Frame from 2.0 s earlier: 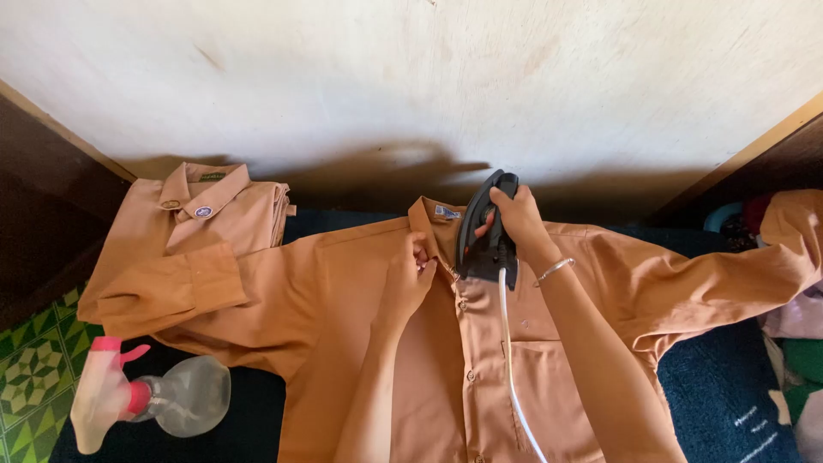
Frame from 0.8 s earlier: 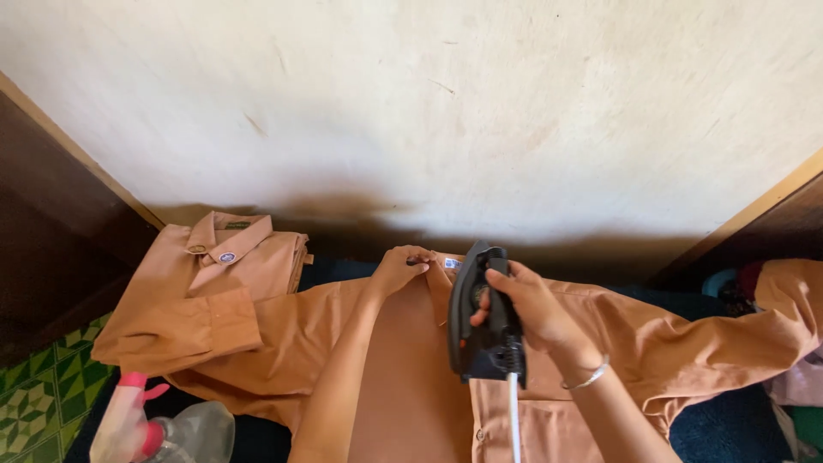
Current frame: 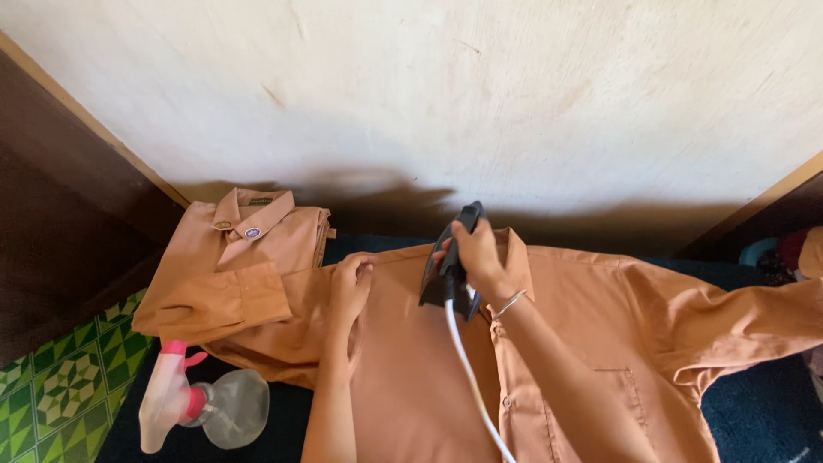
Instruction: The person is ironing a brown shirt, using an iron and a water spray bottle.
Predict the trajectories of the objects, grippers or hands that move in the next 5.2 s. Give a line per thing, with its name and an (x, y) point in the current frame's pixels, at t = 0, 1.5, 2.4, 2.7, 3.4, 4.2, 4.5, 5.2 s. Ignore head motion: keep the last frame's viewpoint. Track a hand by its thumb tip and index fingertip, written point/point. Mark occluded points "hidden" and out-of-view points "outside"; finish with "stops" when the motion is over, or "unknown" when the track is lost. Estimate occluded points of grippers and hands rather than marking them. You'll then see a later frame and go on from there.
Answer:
black clothes iron: (451, 264) (502, 240) (461, 261) (456, 262) (447, 270) (446, 262) (452, 247) (448, 249)
left hand: (369, 264)/(372, 258) (490, 313)/(478, 290) (412, 301)/(399, 272) (330, 289)/(310, 270) (357, 288)/(355, 265) (382, 307)/(342, 265) stops
right hand: (454, 221)/(458, 224) (477, 222)/(476, 215) (455, 250)/(465, 245) (456, 250)/(459, 247) (454, 254)/(459, 250) (450, 247)/(449, 239) (454, 224)/(458, 224) (451, 231)/(455, 227)

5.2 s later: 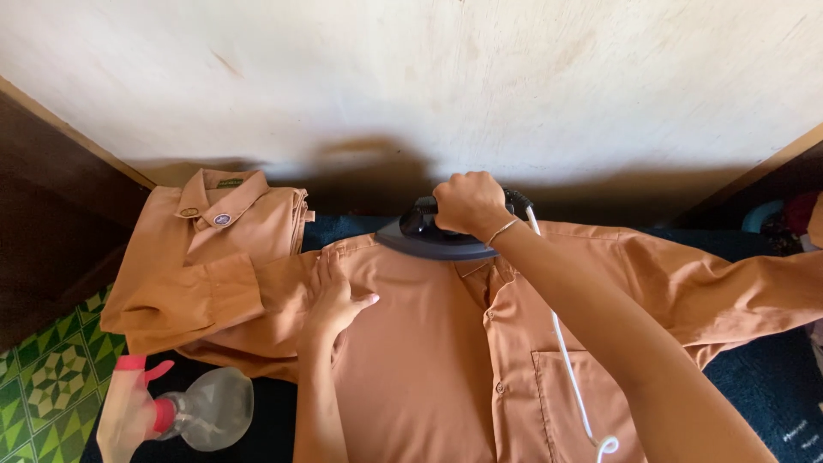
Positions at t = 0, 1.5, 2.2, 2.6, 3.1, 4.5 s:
black clothes iron: (444, 231) (446, 231) (679, 350) (623, 410) (536, 341) (598, 275)
left hand: (377, 298)/(330, 251) (370, 305)/(319, 256) (483, 297)/(467, 260) (495, 260)/(491, 257) (483, 268)/(477, 263) (419, 265)/(386, 237)
right hand: (447, 212)/(451, 209) (444, 207)/(448, 206) (665, 292)/(659, 303) (620, 366)/(607, 360) (532, 293)/(527, 303) (597, 234)/(600, 248)

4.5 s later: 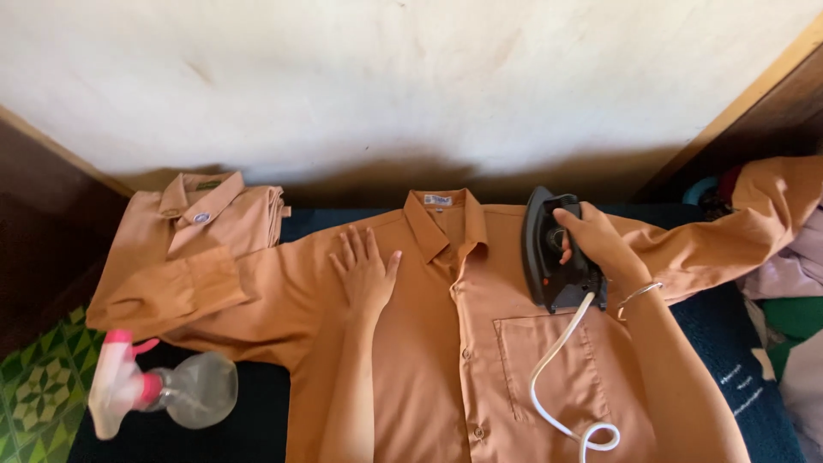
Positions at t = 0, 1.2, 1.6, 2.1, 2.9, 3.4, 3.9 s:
black clothes iron: (559, 251) (565, 348) (572, 345) (616, 333) (783, 334) (775, 332) (769, 325)
clear spray bottle with pink nozzle: (170, 388) (170, 388) (170, 388) (113, 380) (160, 423) stops
left hand: (398, 253)/(366, 230) (384, 273)/(359, 255) (262, 383)/(235, 432) (179, 353)/(143, 348) (306, 291)/(287, 279) (371, 235)/(359, 208) (373, 234)/(367, 231)
right hand: (555, 213)/(559, 226) (554, 311)/(553, 315) (572, 344)/(571, 332) (639, 339)/(638, 325) (792, 391)/outside (806, 382)/outside (784, 378)/(812, 361)

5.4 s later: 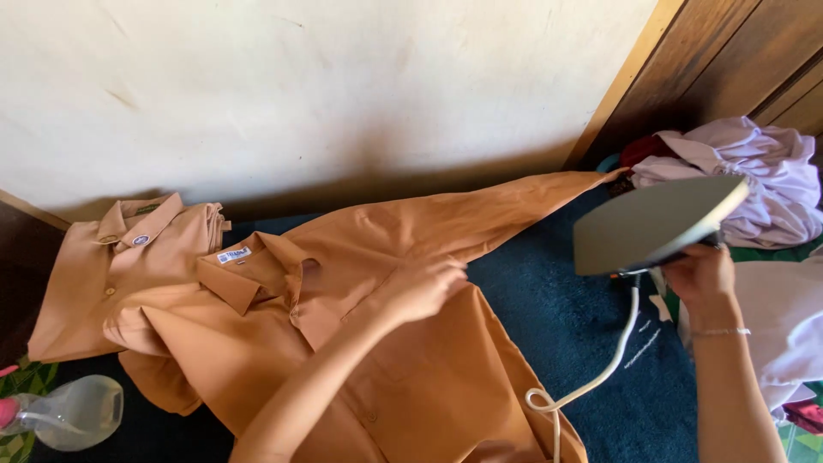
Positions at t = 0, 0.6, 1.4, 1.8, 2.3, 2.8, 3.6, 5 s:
black clothes iron: (656, 226) (620, 221) (675, 248) (633, 244) (632, 233) stops
brown long-sleeved shirt: (354, 337) (339, 352) (344, 322) (302, 310) (315, 314) (296, 309) (209, 202) (175, 159)
left hand: (442, 286)/(465, 278) (280, 317)/(274, 315) (125, 264)/(147, 249) (96, 227)/(114, 212) (160, 302)/(169, 282) (155, 290)/(156, 268) outside outside
right hand: (681, 240)/(684, 209) (648, 238)/(654, 237) (700, 212)/(688, 208) (677, 207)/(653, 209) (668, 223)/(660, 209) (595, 267)/(601, 261) (460, 112)/(444, 82) (528, 204)/(517, 183)

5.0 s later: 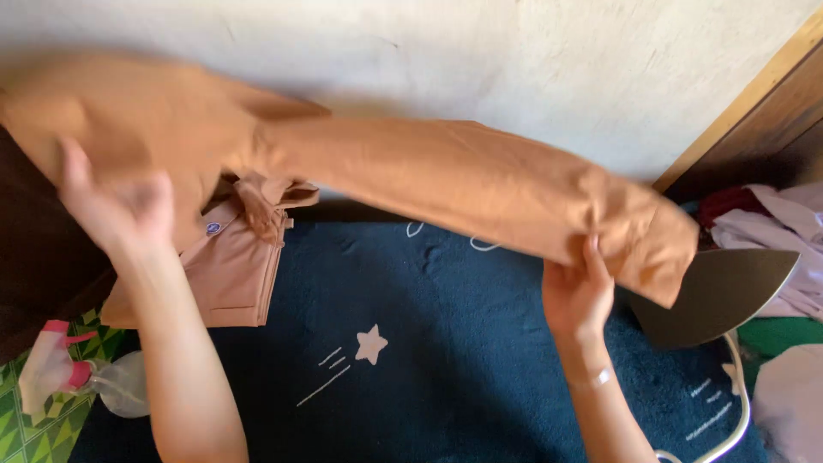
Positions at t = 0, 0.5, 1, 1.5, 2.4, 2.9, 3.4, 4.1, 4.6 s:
black clothes iron: (710, 296) (710, 296) (710, 296) (710, 296) (710, 296) (710, 296) (724, 287) (698, 407) (522, 391)
brown long-sleeved shirt: (257, 148) (327, 269) (328, 262) (326, 269) (340, 266) (343, 267) (332, 253) stops
left hand: (61, 138)/(87, 121) (299, 327)/(300, 318) (463, 380)/(480, 370) (483, 378)/(491, 377) (455, 221)/(455, 212) (590, 455)/(624, 421) outside (370, 307)/(385, 290) (377, 305)/(389, 290)
right hand: (593, 240)/(584, 217) (579, 417)/(569, 411) (618, 382)/(625, 368) (645, 438)/(650, 447) (647, 462)/(650, 442) outside (732, 308)/(753, 276) (711, 367)/(692, 349) (528, 393)/(512, 385)

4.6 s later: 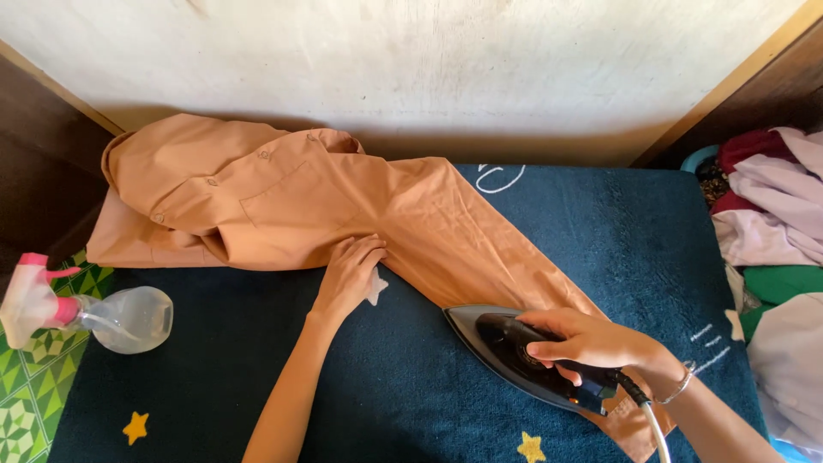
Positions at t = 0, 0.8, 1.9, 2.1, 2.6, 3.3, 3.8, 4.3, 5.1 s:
black clothes iron: (530, 356) (553, 360) (427, 293) (425, 292) (497, 340) (606, 342) (685, 376) (667, 358) (673, 366)
clear spray bottle with pink nozzle: (100, 315) (100, 315) (100, 315) (100, 315) (100, 315) (142, 368) (322, 292) (291, 324) (319, 329)
left hand: (369, 264)/(381, 249) (349, 259)/(355, 252) (343, 255)/(349, 248) (340, 255)/(347, 246) (117, 321)/(45, 367) (163, 337)/(148, 281) (349, 263)/(353, 220) (325, 290)/(333, 250) (351, 306)/(362, 255)
right hand: (528, 352)/(511, 344) (565, 363)/(548, 355) (415, 272)/(414, 278) (413, 269)/(416, 279) (494, 308)/(497, 314) (651, 320)/(628, 305) (742, 387)/(717, 363) (717, 360)/(691, 339) (716, 356)/(694, 347)

